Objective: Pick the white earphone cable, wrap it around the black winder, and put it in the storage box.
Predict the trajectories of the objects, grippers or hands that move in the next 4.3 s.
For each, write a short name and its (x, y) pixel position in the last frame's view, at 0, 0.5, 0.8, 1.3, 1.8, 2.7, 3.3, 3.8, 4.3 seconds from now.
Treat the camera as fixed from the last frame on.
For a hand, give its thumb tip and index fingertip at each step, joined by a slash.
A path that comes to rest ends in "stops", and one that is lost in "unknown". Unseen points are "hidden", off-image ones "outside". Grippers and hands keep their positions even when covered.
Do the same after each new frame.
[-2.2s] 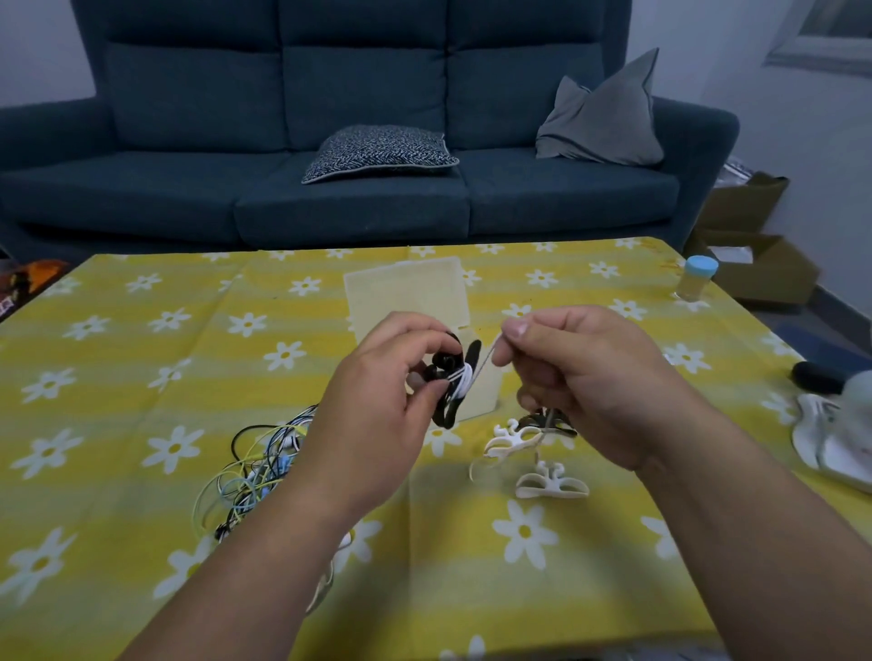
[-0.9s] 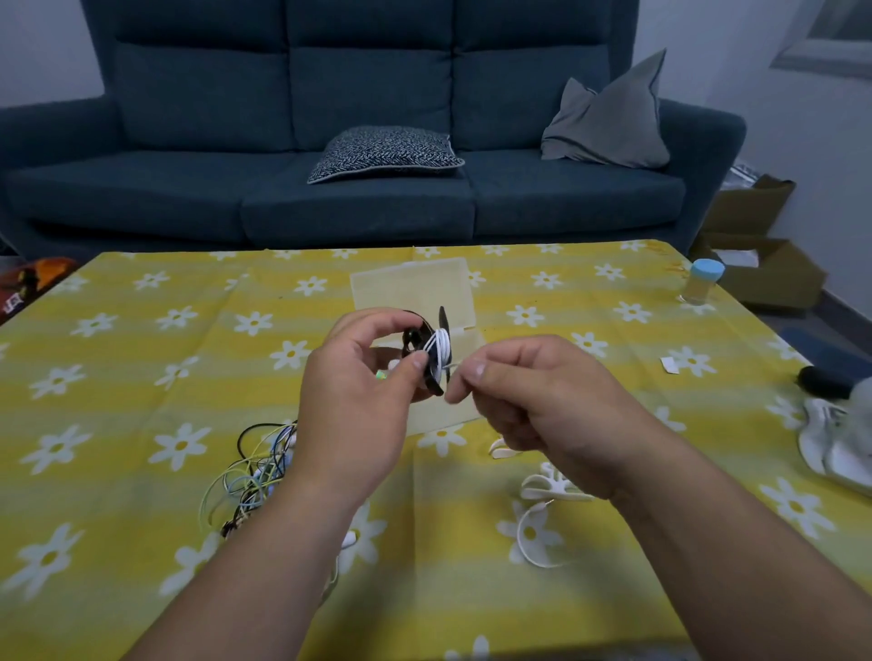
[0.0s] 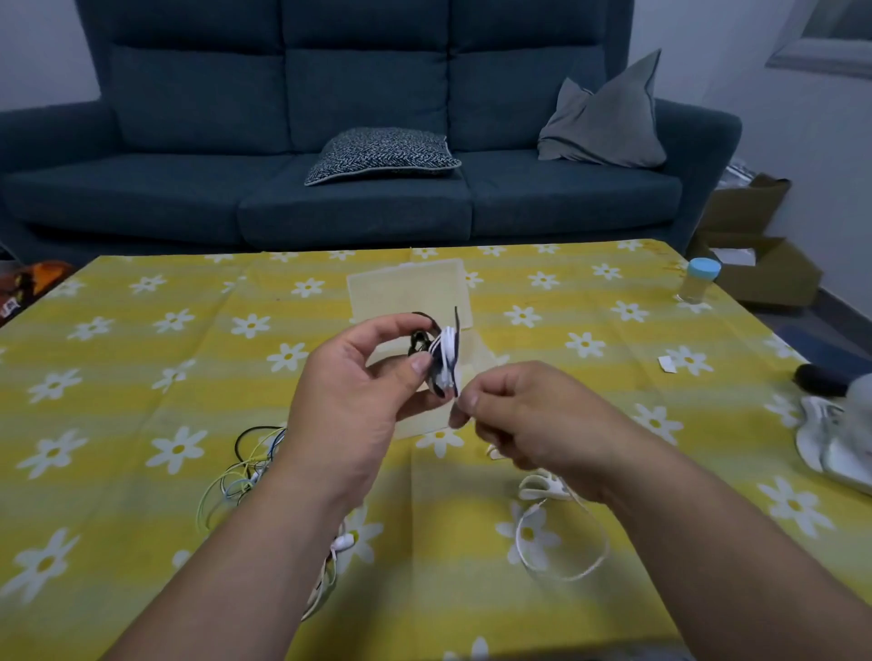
black cable winder: (440, 354) (429, 357) (430, 361) (487, 408) (421, 355) (474, 401) (445, 365) (443, 375) (479, 405)
white earphone cable: (447, 357) (437, 356) (438, 360) (492, 408) (427, 357) (482, 401) (450, 367) (451, 377) (486, 405)
left hand: (427, 357)/(434, 328) (415, 356)/(424, 326) (420, 361)/(429, 329) (467, 408)/(491, 377) (408, 354)/(412, 327) (457, 403)/(484, 376) (428, 368)/(441, 339) (425, 382)/(445, 349) (457, 408)/(487, 378)
right hand: (461, 395)/(456, 428) (454, 411)/(443, 445) (450, 402)/(447, 441) (505, 334)/(516, 372) (446, 402)/(434, 446) (505, 336)/(506, 374) (453, 397)/(448, 437) (455, 388)/(448, 427) (509, 344)/(514, 380)

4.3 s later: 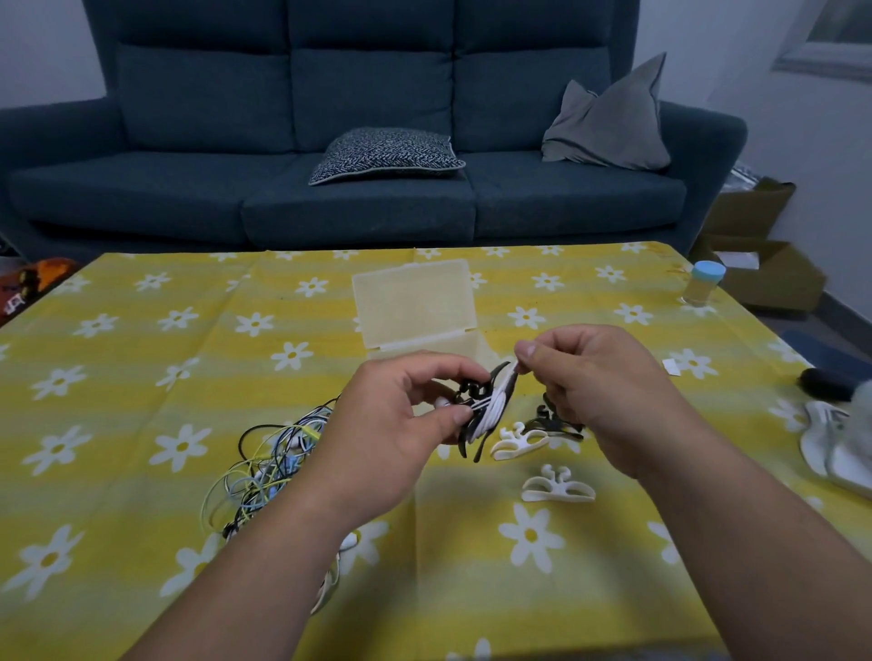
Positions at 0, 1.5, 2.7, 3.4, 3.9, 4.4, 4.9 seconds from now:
black cable winder: (485, 406) (459, 386) (438, 373) (471, 413) (472, 406) (486, 424) (465, 376)
white earphone cable: (492, 406) (468, 388) (447, 379) (479, 409) (478, 409) (476, 432) (465, 378)
left hand: (463, 408)/(494, 379) (446, 386)/(456, 365) (429, 385)/(431, 361) (459, 414)/(493, 385) (453, 415)/(491, 374) (459, 411)/(509, 409) (454, 390)/(455, 348)
right hand: (515, 345)/(520, 381) (517, 337)/(515, 356) (472, 375)/(470, 407) (494, 366)/(492, 386) (493, 367)/(486, 393) (484, 369)/(477, 413) (482, 353)/(477, 378)

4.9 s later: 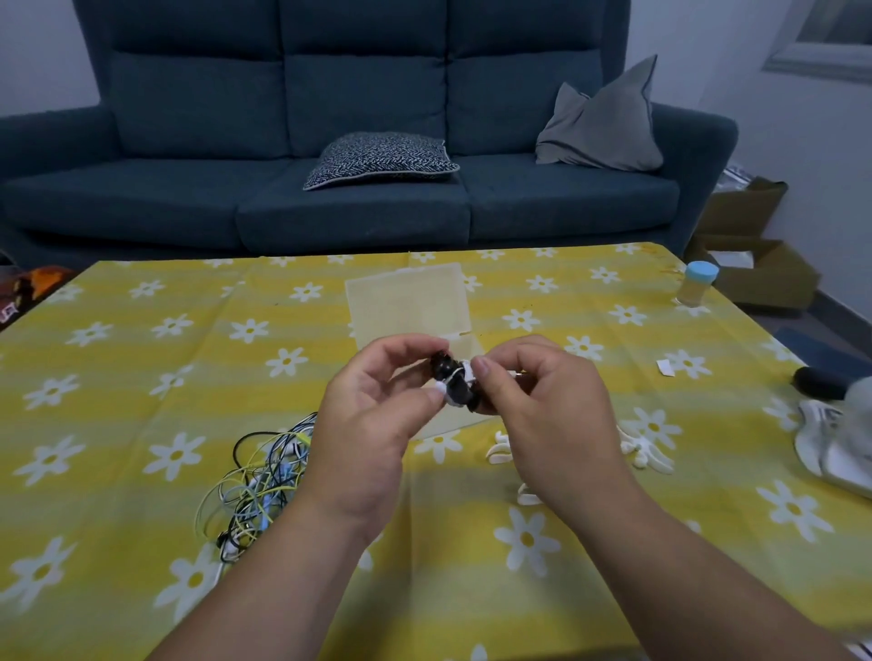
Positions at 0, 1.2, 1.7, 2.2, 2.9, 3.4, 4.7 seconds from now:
black cable winder: (456, 382) (453, 409) (457, 410) (463, 397) (468, 405) (493, 392) (473, 414)
white earphone cable: (456, 383) (467, 413) (460, 409) (467, 398) (460, 410) (458, 408) (469, 422)
left hand: (445, 396)/(446, 353) (464, 424)/(455, 371) (484, 416)/(475, 379) (464, 410)/(457, 384) (488, 419)/(468, 374) (472, 416)/(486, 370) (451, 412)/(452, 430)
right hand: (473, 358)/(469, 383) (463, 375)/(470, 401) (479, 388)/(437, 380) (515, 423)/(479, 387) (464, 403)/(476, 381) (453, 404)/(460, 389) (451, 450)/(456, 350)

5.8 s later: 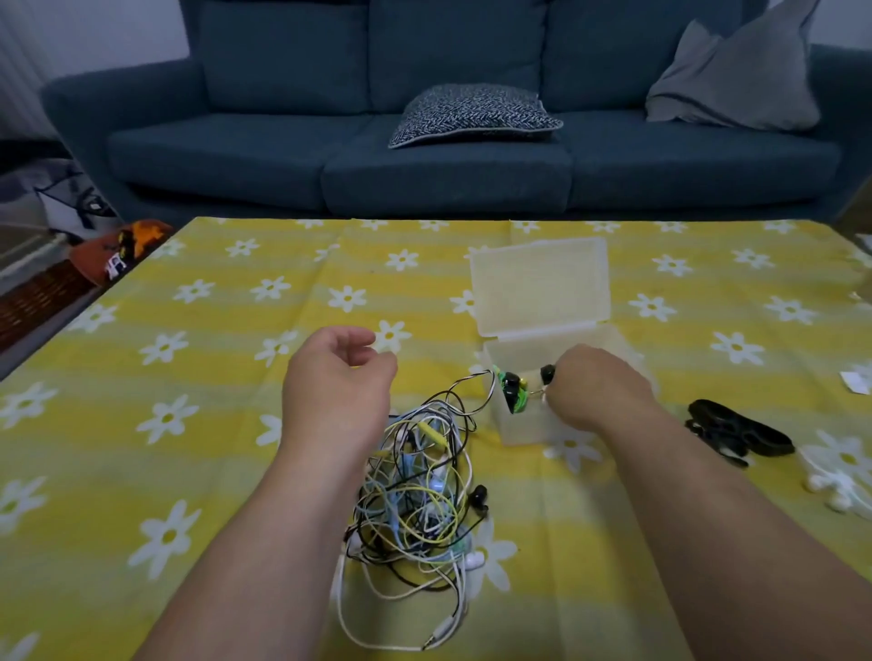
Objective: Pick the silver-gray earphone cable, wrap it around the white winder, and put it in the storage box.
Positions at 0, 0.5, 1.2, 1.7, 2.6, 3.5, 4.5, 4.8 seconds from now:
black cable winder: (548, 375) (547, 382) (531, 387) (537, 390) (549, 397) stops
silver-gray earphone cable: (461, 395) (461, 395) (461, 395) (449, 378) (585, 310) (618, 456) (584, 525) (674, 545)
tangled bundle of colored earphones: (416, 488) (416, 488) (418, 502) (414, 518) (439, 562) outside (447, 561) (461, 587)
left hand: (386, 348)/(376, 330) (392, 401)/(394, 387) (413, 419)/(416, 407) (449, 408)/(442, 365) (349, 306)/(389, 348) (566, 370)/(564, 366) (385, 301)/(393, 372) (450, 349)/(423, 423)
right hand: (566, 386)/(565, 385) (565, 389)/(544, 384) (550, 386)/(515, 380) (455, 368)/(459, 378) (821, 257)/(829, 279) (568, 344)/(566, 409) (675, 395)/(701, 431) (581, 465)/(564, 463)

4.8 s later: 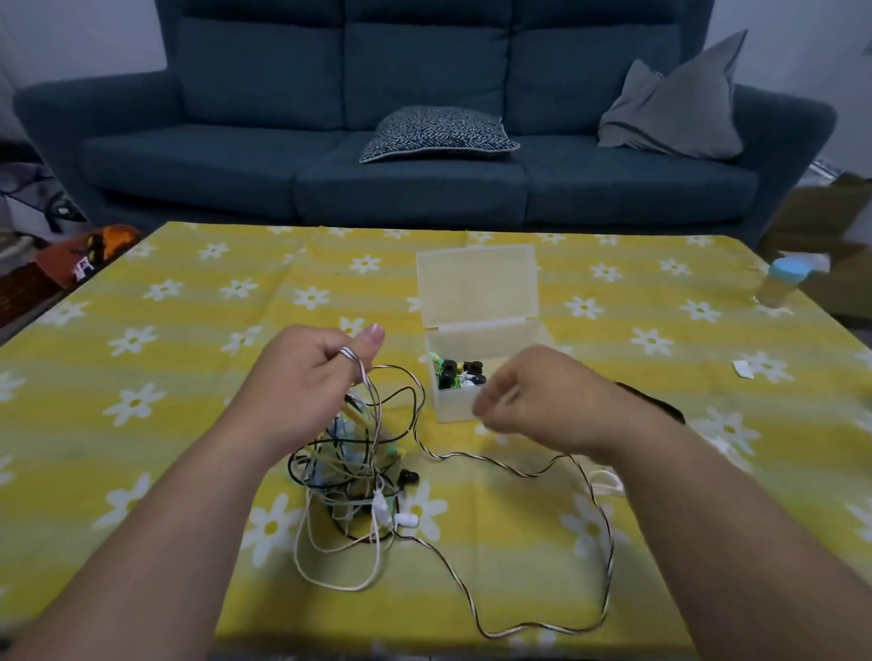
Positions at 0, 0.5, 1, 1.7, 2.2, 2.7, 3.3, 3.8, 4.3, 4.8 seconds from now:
silver-gray earphone cable: (545, 470) (456, 436) (600, 342) (510, 522) (453, 434) (563, 504) (530, 541) (559, 427) (592, 431) (518, 413)
tangled bundle of colored earphones: (352, 463) (347, 470) (353, 467) (370, 470) (348, 470) (358, 478) (405, 489) (393, 477) (396, 424) (392, 474)
left hand: (375, 321)/(359, 387) (372, 321)/(341, 399) (354, 317)/(320, 382) (352, 277)/(344, 355) (354, 295)/(333, 375) (337, 280)/(335, 352) (461, 318)/(444, 360) (419, 400)/(423, 397) (285, 356)/(289, 391) (456, 404)/(463, 380)
right hand: (491, 423)/(478, 423) (440, 363)/(418, 354) (627, 266)/(616, 262) (418, 389)/(409, 378) (423, 313)/(405, 325) (621, 347)/(634, 385) (434, 394)/(428, 412) (568, 281)/(563, 306) (654, 279)/(652, 288) (538, 250)/(534, 293)

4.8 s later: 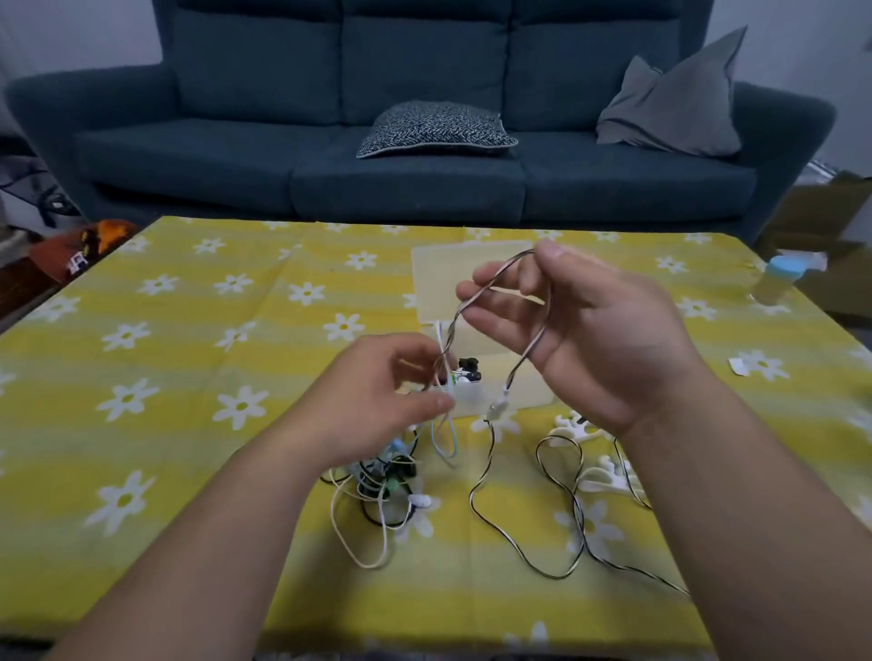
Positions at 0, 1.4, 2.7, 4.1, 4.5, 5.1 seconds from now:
silver-gray earphone cable: (511, 409) (563, 434) (683, 485) (644, 523) (643, 514) (633, 525)
tangled bundle of colored earphones: (381, 470) (362, 489) (391, 452) stops
white cable winder: (609, 477) (609, 477) (609, 477) (641, 444) (671, 427) (630, 444)
left hand: (449, 400)/(457, 376) (393, 400)/(420, 383) (630, 405)/(622, 322) (564, 481)/(558, 504) (567, 414)/(571, 427) (553, 414)/(556, 424)
right hand: (532, 244)/(528, 288) (559, 243)/(545, 286) (683, 365)/(648, 385) (692, 438)/(681, 439) (683, 379)/(668, 387) (614, 443)/(652, 464)

